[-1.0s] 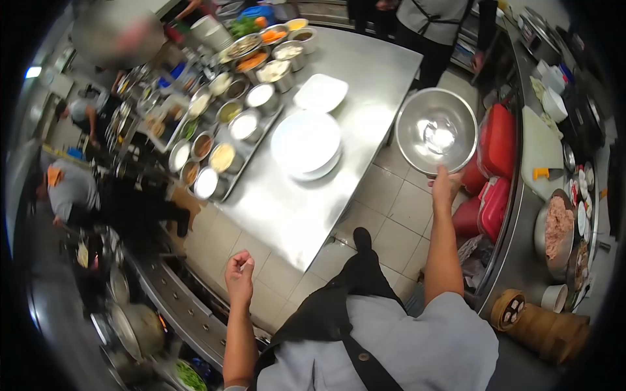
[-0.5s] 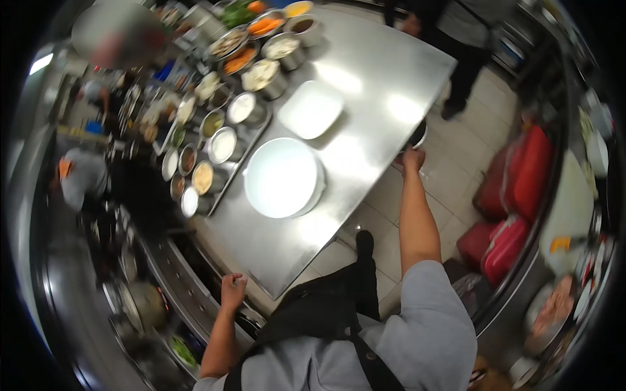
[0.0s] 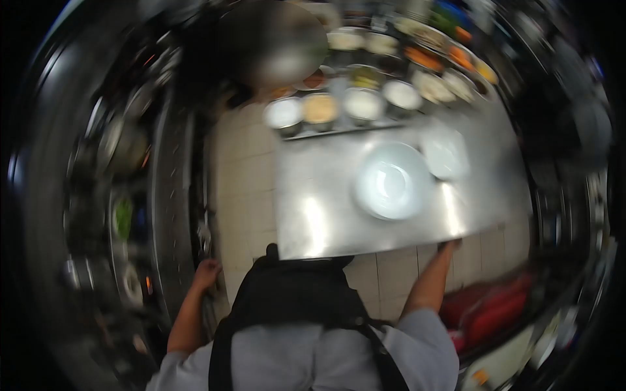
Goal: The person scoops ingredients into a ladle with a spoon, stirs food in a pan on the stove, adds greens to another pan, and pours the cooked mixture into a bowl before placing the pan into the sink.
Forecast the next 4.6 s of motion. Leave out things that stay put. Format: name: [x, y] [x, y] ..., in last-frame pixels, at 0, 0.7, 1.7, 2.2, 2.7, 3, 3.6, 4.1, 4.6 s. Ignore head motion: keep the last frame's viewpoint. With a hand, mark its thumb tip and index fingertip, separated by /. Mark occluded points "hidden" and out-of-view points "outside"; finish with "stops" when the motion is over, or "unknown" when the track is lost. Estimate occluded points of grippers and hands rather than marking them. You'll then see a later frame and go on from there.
silver pan with black handle: [132, 283] [132, 283] [128, 282] [133, 244] [172, 191] [206, 164] [324, 126] [356, 119] [369, 124]
long metal ladle: hidden [149, 277] [139, 269] [147, 245] [202, 213] [253, 179] [390, 195] [408, 205] [413, 217]
left hand: [221, 267]/[217, 266] [168, 317]/[176, 310] [157, 310]/[156, 311] [159, 300]/[156, 299] [183, 279]/[178, 276] [195, 274]/[190, 267] [251, 231]/[248, 223] [268, 211]/[266, 203] [275, 210]/[273, 202]
right hand: [453, 227]/[449, 225] [162, 272]/[159, 263] [145, 280]/[146, 272] [157, 263]/[156, 254] [235, 271]/[238, 252] [292, 268]/[301, 247] [379, 302]/[389, 297] [387, 294]/[392, 295] [389, 302]/[394, 304]

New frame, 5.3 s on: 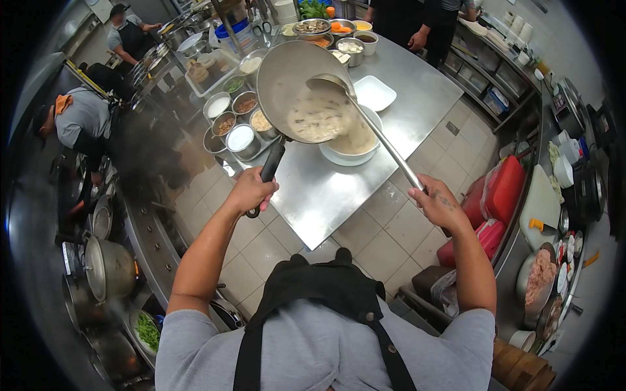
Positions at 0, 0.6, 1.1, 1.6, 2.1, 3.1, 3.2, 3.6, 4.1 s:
silver pan with black handle: [305, 93] [306, 89] [324, 81] [344, 82] [252, 100] outside outside outside outside
long metal ladle: [378, 133] [379, 138] [392, 148] [404, 152] [360, 144] outside outside outside outside
left hand: [277, 187]/[271, 185] [271, 182]/[266, 180] [263, 175]/[258, 168] [266, 179]/[263, 174] [286, 205]/[284, 203] outside outside outside outside
right hand: [412, 190]/[415, 193] [416, 198]/[419, 199] [437, 210]/[441, 195] [452, 211]/[453, 193] [381, 221]/[386, 218] outside outside outside outside

